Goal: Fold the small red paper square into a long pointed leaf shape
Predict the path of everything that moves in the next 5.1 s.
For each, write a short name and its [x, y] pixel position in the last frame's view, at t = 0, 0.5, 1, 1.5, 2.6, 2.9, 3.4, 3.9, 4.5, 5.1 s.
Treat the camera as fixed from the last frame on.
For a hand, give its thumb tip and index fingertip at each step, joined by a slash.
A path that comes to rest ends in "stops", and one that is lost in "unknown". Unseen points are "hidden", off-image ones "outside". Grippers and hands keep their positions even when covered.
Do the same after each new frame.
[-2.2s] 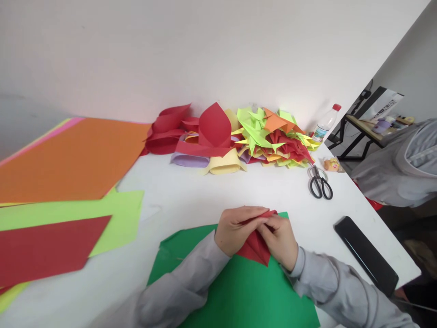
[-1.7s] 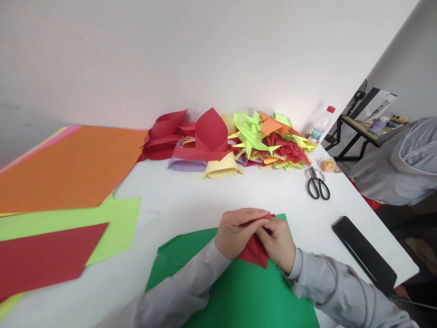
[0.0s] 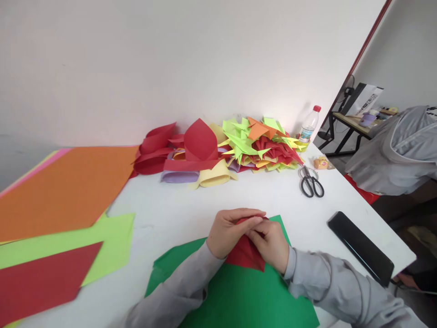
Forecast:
small red folded paper square: [246, 248] [245, 248] [246, 249] [245, 246] [242, 242] [243, 240] [243, 236] [246, 233] stops
left hand: [261, 219]/[265, 216] [261, 219]/[266, 218] [258, 214]/[263, 215] [256, 216]/[261, 213] [228, 234]/[232, 231] [226, 233]/[232, 233] [225, 233]/[231, 235] [226, 235]/[231, 235] [221, 243]/[231, 240] [224, 242]/[233, 234]
right hand: [246, 228]/[242, 238] [246, 229]/[241, 237] [245, 229]/[241, 242] [246, 227]/[242, 238] [249, 232]/[245, 233] [251, 237]/[247, 239] [242, 262]/[243, 256] [231, 278]/[232, 237] [233, 282]/[233, 240] [231, 284]/[233, 239]

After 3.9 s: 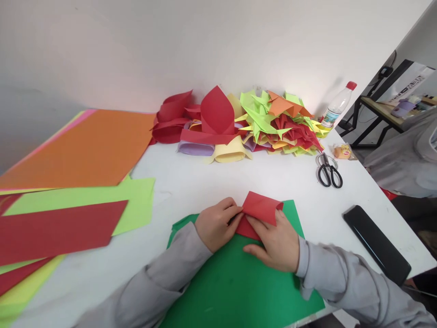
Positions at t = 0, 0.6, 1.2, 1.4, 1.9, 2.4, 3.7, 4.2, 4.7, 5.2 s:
small red folded paper square: [259, 212] [260, 214] [260, 212] [262, 211] [256, 203] [258, 204] [256, 212] stops
left hand: [240, 211]/[244, 212] [235, 217]/[243, 217] [238, 217]/[246, 211] [245, 216]/[256, 206] [245, 202]/[249, 196] [249, 203]/[251, 201] [249, 208]/[249, 206] stops
right hand: [242, 251]/[245, 213] [244, 255]/[246, 217] [242, 256]/[246, 216] [243, 249]/[246, 213] [246, 242]/[249, 217] [244, 246]/[249, 218] [267, 222]/[254, 219] [264, 239]/[260, 241] [270, 241]/[258, 242] [272, 240]/[263, 241]

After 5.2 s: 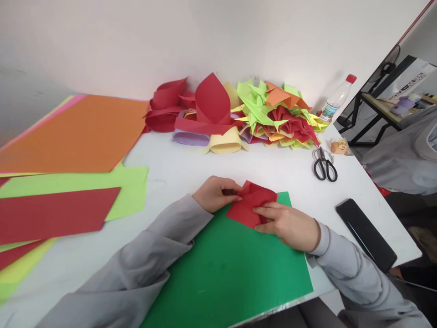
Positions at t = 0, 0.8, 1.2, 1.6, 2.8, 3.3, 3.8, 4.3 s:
left hand: [242, 197]/[243, 196] [244, 204]/[244, 207] [244, 234]/[254, 224] [246, 242]/[261, 237] [241, 217]/[247, 204] [236, 211]/[247, 192] [234, 210]/[247, 200] [246, 219]/[257, 213]
right hand: [264, 229]/[256, 231] [257, 213]/[250, 204] [256, 212]/[249, 205] [256, 214]/[249, 206] [254, 217]/[250, 209] [254, 218]/[250, 213] [258, 228]/[258, 228] [259, 221]/[251, 211]

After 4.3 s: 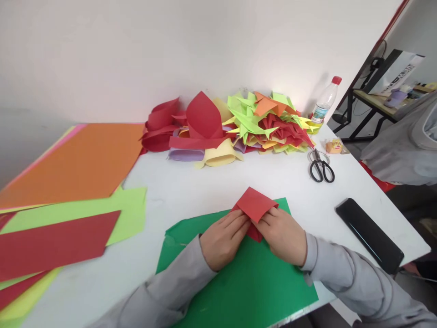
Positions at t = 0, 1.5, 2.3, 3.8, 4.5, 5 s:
left hand: [245, 231]/[256, 223] [253, 210]/[264, 200] [254, 209]/[263, 200] [249, 210]/[261, 205] [248, 208]/[260, 195] [245, 207]/[255, 187]
right hand: [258, 230]/[250, 221] [271, 198]/[262, 196] [272, 200]/[262, 194] [275, 200]/[264, 192] [270, 203]/[260, 186] [269, 207]/[256, 193]

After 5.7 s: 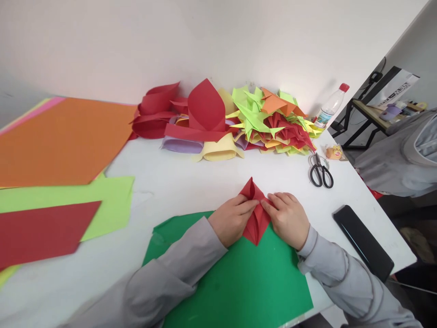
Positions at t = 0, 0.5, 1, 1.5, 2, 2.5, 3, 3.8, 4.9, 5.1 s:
small red folded paper square: [255, 212] [256, 214] [257, 214] [258, 210] [258, 210] [257, 210] [257, 210] [254, 212] [244, 209] [244, 210]
left hand: [252, 213]/[266, 209] [250, 215]/[262, 207] [250, 213]/[263, 209] [248, 214]/[263, 210] [248, 213]/[262, 210] [249, 213]/[262, 209] [249, 213]/[262, 209] [246, 215]/[260, 211] [249, 179]/[255, 181] [249, 180]/[255, 180]
right hand: [269, 210]/[261, 201] [269, 210]/[260, 201] [254, 200]/[252, 193] [244, 193]/[248, 193] [241, 180]/[239, 180] [243, 176]/[241, 181] [245, 174]/[245, 181] [260, 198]/[258, 198] [240, 218]/[248, 212] [240, 217]/[248, 212]

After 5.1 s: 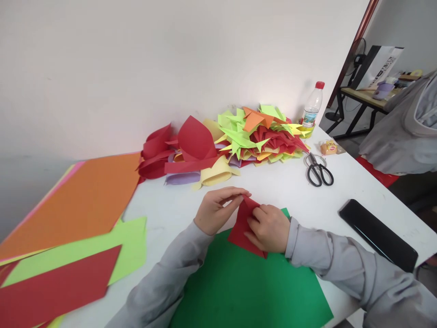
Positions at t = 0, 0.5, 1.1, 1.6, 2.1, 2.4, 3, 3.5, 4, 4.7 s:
left hand: [242, 197]/[248, 196] [243, 198]/[249, 200] [246, 195]/[248, 191] [241, 191]/[242, 185] [247, 200]/[252, 195] [244, 201]/[252, 200] [246, 201]/[254, 202] [244, 193]/[248, 191] [244, 190]/[246, 187] [246, 192]/[246, 192]
right hand: [245, 233]/[253, 226] [245, 233]/[253, 226] [246, 231]/[255, 228] [246, 230]/[252, 228] [248, 227]/[255, 229] [247, 227]/[256, 230] [248, 226]/[255, 229] [247, 228]/[254, 230] [249, 228]/[246, 211] [248, 228]/[246, 211]

